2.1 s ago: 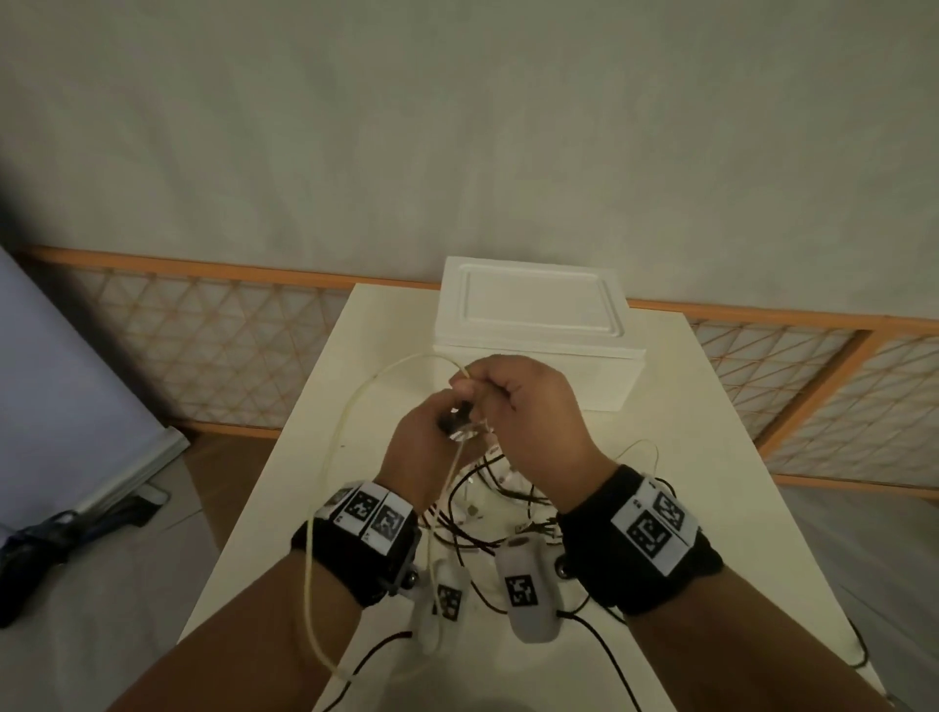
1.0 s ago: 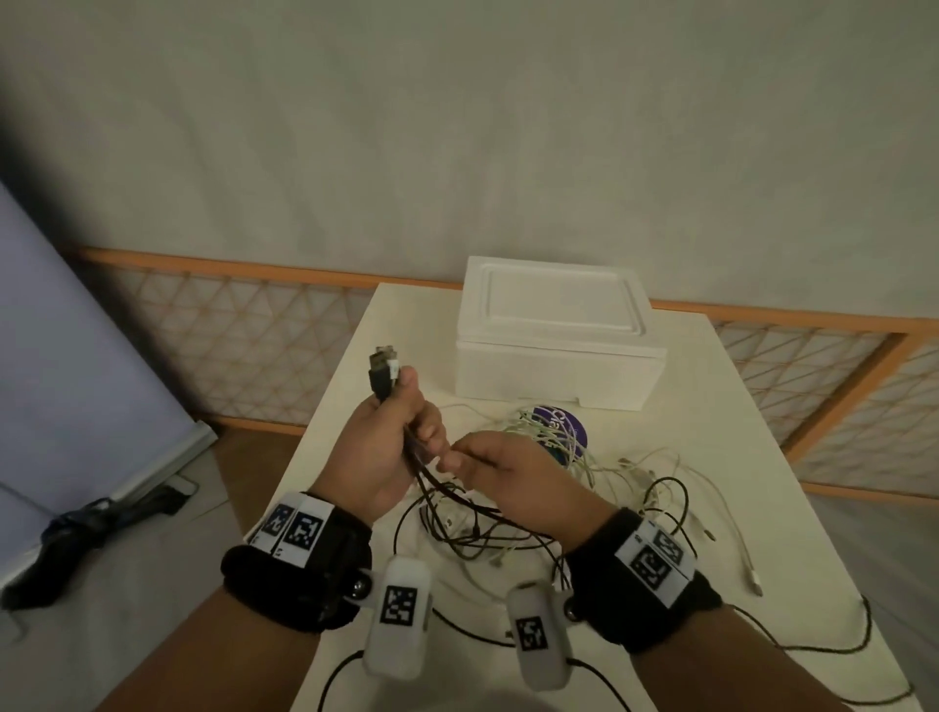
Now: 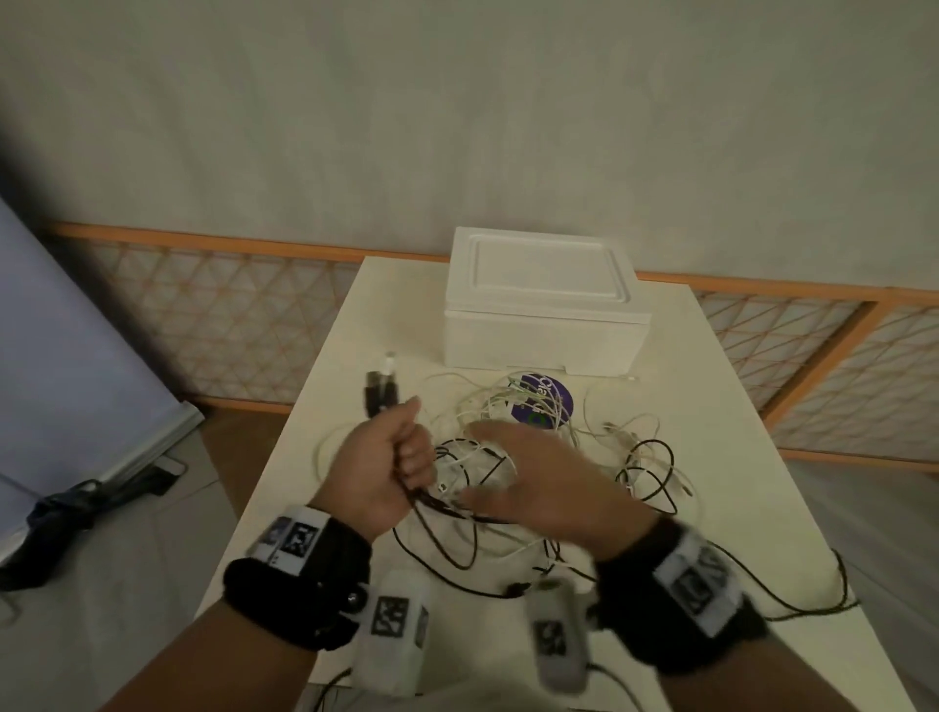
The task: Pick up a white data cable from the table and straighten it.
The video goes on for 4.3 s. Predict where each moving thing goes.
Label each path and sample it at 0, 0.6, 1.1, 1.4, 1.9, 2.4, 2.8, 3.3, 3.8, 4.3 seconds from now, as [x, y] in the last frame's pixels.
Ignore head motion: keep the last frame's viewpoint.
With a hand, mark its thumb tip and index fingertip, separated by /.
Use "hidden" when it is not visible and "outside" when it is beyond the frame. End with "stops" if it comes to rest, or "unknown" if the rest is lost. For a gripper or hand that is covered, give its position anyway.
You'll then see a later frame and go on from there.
bundle of black and white data cables: [428, 499] [496, 515] [516, 624] [518, 621] [527, 606] [541, 537] [568, 573] [563, 522] [485, 542] [481, 535]
left hand: [422, 406]/[396, 437] [272, 438]/[264, 480] [380, 528]/[366, 559] [386, 522]/[373, 557] [377, 514]/[365, 548] [506, 460]/[532, 512] [390, 512]/[391, 546] [405, 506]/[405, 541] [487, 485]/[495, 516] [496, 497]/[488, 521]
right hand: [464, 493]/[464, 436] [689, 480]/[725, 511] [665, 576]/[661, 539] [631, 534]/[628, 532] [815, 485]/[810, 502] [551, 591]/[539, 541] [707, 592]/[738, 602] [733, 460]/[773, 499] [470, 475]/[446, 423] [469, 472]/[436, 449]

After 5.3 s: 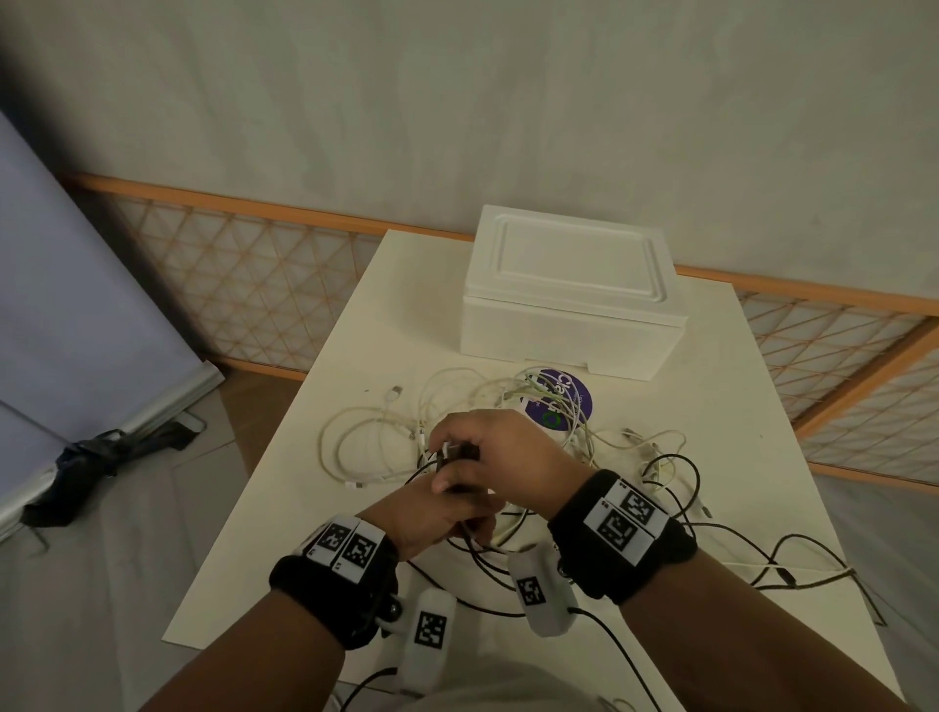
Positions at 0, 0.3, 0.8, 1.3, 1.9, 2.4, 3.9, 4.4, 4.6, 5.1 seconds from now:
bundle of black and white data cables: [467, 529] [473, 533] [482, 554] [478, 538] [532, 588] [524, 536] [483, 484] [506, 473] [508, 472] [528, 468]
black data cable: [672, 482] [672, 482] [672, 482] [672, 482] [665, 503] [582, 499] [556, 426] [556, 387] [549, 379] [565, 272]
left hand: [502, 503]/[497, 519] [493, 496]/[501, 533] [502, 513]/[493, 553] [381, 448]/[421, 497] [417, 476]/[412, 525] [554, 474]/[566, 458] [358, 366]/[335, 393] [528, 370]/[540, 377] [542, 368]/[546, 359] [535, 373]/[546, 361]
right hand: [429, 480]/[427, 446] [436, 474]/[421, 436] [446, 493]/[428, 458] [523, 574]/[548, 575] [665, 568]/[670, 558] [558, 449]/[547, 436] [636, 436]/[640, 443] [546, 410]/[553, 382] [549, 429]/[558, 442] [540, 428]/[541, 400]

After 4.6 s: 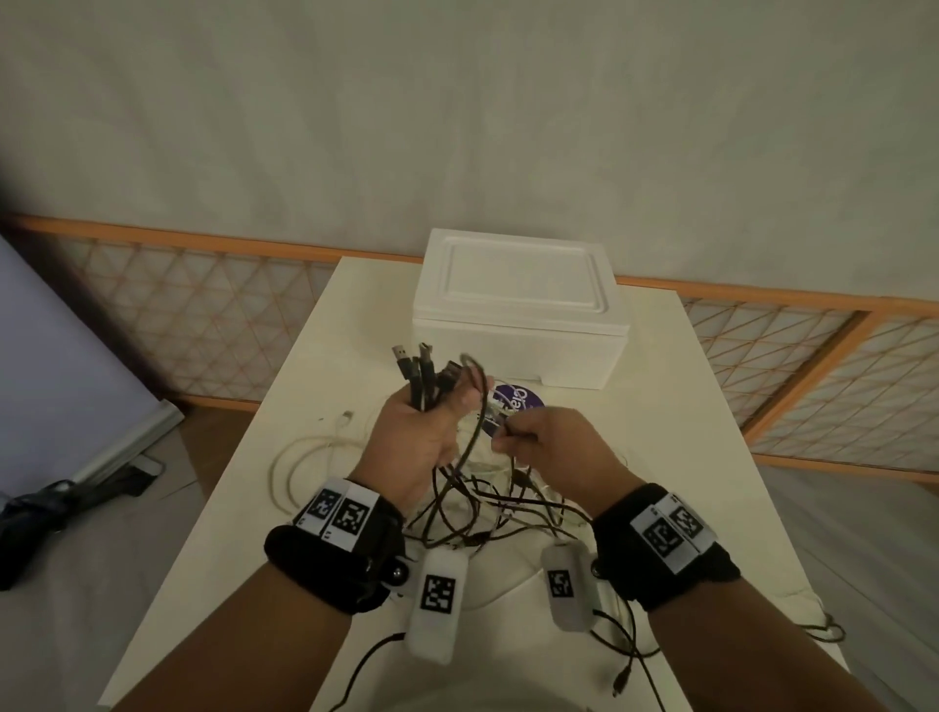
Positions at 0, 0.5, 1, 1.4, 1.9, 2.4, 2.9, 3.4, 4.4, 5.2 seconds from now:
bundle of black and white data cables: [448, 492] [468, 486] [475, 558] [496, 568] [430, 536] [450, 614] [463, 608] [468, 599] [485, 501] [498, 473]
black data cable: [481, 396] [489, 292] [542, 404] [662, 451] hidden hidden hidden hidden hidden hidden
white data cable: hidden hidden [542, 505] [542, 505] [542, 505] [542, 505] [545, 502] [548, 505] [518, 474] [512, 425]
left hand: [474, 386]/[480, 377] [472, 390]/[479, 379] [498, 490]/[502, 490] [424, 441]/[423, 485] [385, 438]/[404, 503] [332, 521]/[322, 565] [371, 505]/[357, 555] [403, 478]/[401, 522] [478, 403]/[472, 403] [490, 372]/[472, 393]
right hand: [490, 445]/[498, 457] [479, 445]/[479, 417] [564, 332]/[557, 332] [742, 399]/[724, 393] [456, 573]/[445, 533] [601, 527]/[602, 540] [578, 543]/[579, 521] [585, 540]/[574, 516] [560, 494]/[547, 497] [519, 445]/[521, 451]

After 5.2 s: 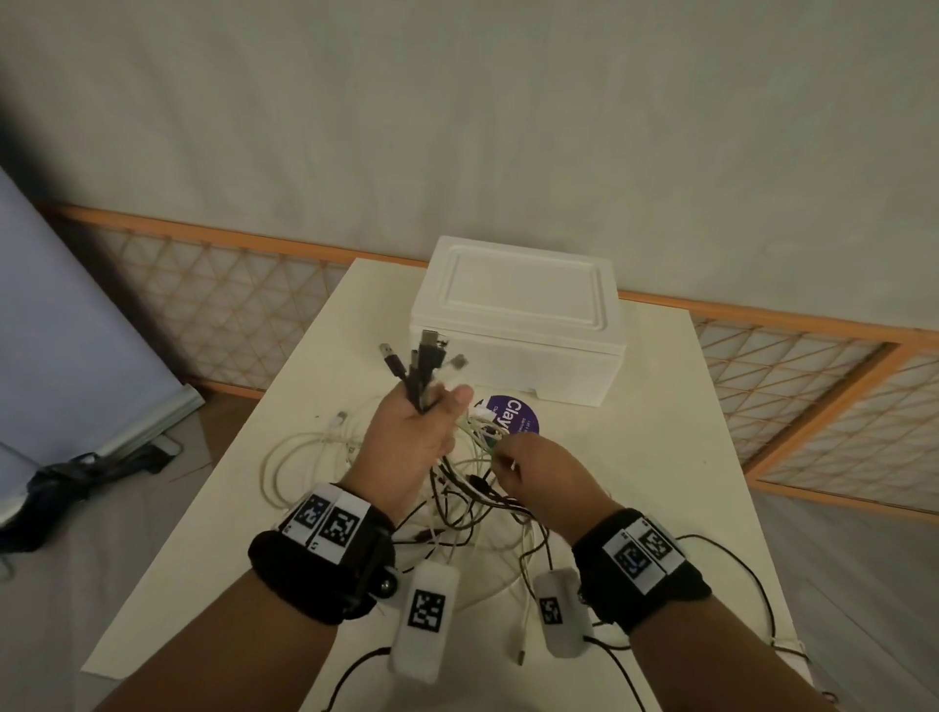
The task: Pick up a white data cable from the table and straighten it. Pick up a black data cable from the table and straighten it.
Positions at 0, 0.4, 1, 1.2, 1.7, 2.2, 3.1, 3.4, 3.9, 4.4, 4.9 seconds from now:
bundle of black and white data cables: [458, 487] [447, 469] [435, 507] [460, 527] [447, 510] [461, 548] [501, 568] [507, 564] [494, 545] [384, 522] [390, 613]
white data cable: [481, 440] [455, 430] [498, 479] [491, 477] [477, 404] [492, 352] [541, 347] [597, 372] [626, 509] hidden hidden
left hand: [460, 387]/[439, 407] [359, 321]/[391, 386] [383, 316]/[364, 379] [510, 423]/[504, 411] [433, 367]/[442, 381] [480, 471]/[473, 459] [534, 507]/[529, 487] [460, 478]/[458, 470] [415, 454]/[407, 447] [339, 410]/[330, 462] [202, 545]/[174, 584]
right hand: [494, 459]/[496, 466] [522, 467]/[515, 452] [519, 444]/[516, 448] [497, 422]/[495, 433] [516, 450]/[514, 457] [536, 379]/[523, 387] [576, 321]/[560, 323] [657, 347]/[646, 336] [760, 469]/[767, 473] [425, 561]/[428, 554] [578, 631]/[612, 628]

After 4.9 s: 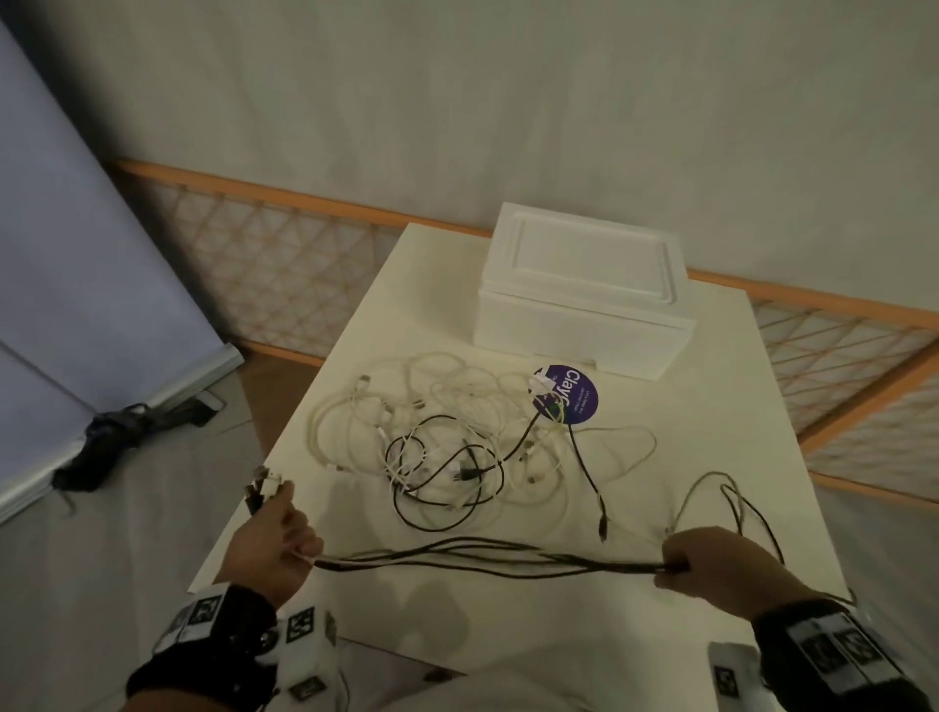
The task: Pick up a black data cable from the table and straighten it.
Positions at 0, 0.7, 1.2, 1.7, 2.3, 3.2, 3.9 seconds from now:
bundle of black and white data cables: [477, 558] [463, 570] [514, 493] [462, 476] [459, 527] [498, 524] [499, 510]
black data cable: [469, 467] [485, 464] [504, 430] [504, 454] [521, 455] [513, 514] hidden
left hand: [297, 486]/[279, 519] [410, 448]/[415, 476] [504, 397]/[523, 391] [395, 374]/[388, 404] [460, 411]/[466, 397] [440, 381]/[433, 444] [514, 435]/[552, 424]
right hand: [652, 586]/[687, 585] [571, 494]/[564, 498] [500, 394]/[502, 423] [539, 467]/[566, 470] [522, 402]/[514, 408] [628, 497]/[595, 478] [466, 540]/[461, 486]

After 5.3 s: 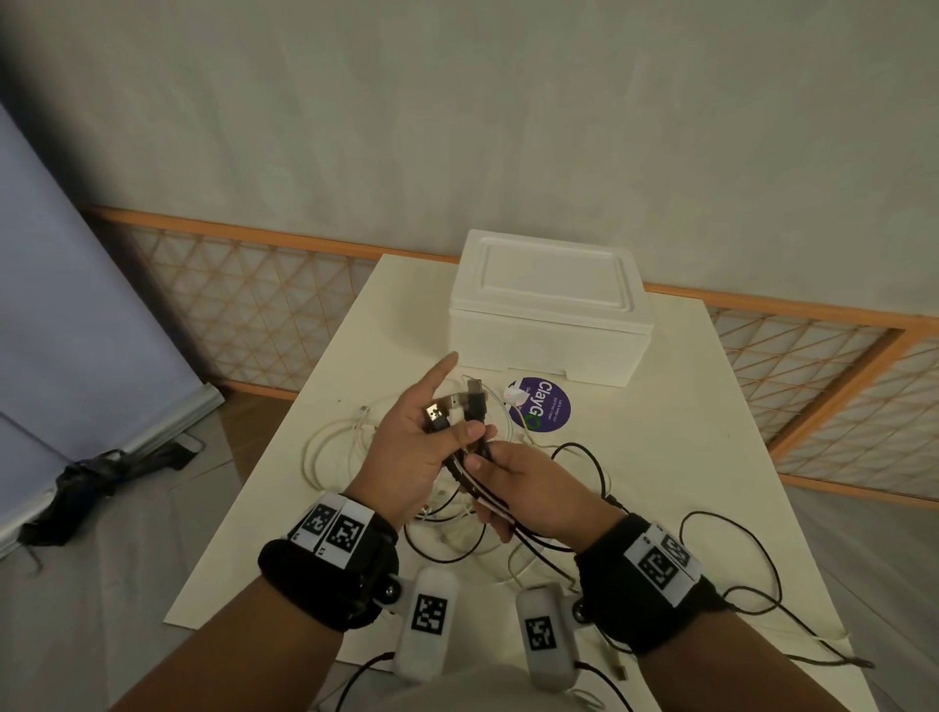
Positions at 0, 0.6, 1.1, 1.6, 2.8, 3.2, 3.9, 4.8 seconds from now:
bundle of black and white data cables: [481, 492] [466, 465] [458, 478] [477, 519] [503, 482] [501, 474] [486, 472] [442, 490]
left hand: [477, 428]/[460, 359] [466, 489]/[480, 430] [381, 467]/[388, 466] [492, 554]/[498, 473] [430, 456]/[403, 471] [433, 449]/[414, 467] [351, 408]/[352, 415] [311, 415]/[298, 430]
right hand: [464, 453]/[469, 485] [456, 470]/[462, 471] [511, 491]/[531, 497] [471, 504]/[475, 494] [659, 557]/[655, 516] [614, 508]/[630, 504] [786, 573]/[805, 575] [738, 471]/[729, 479]

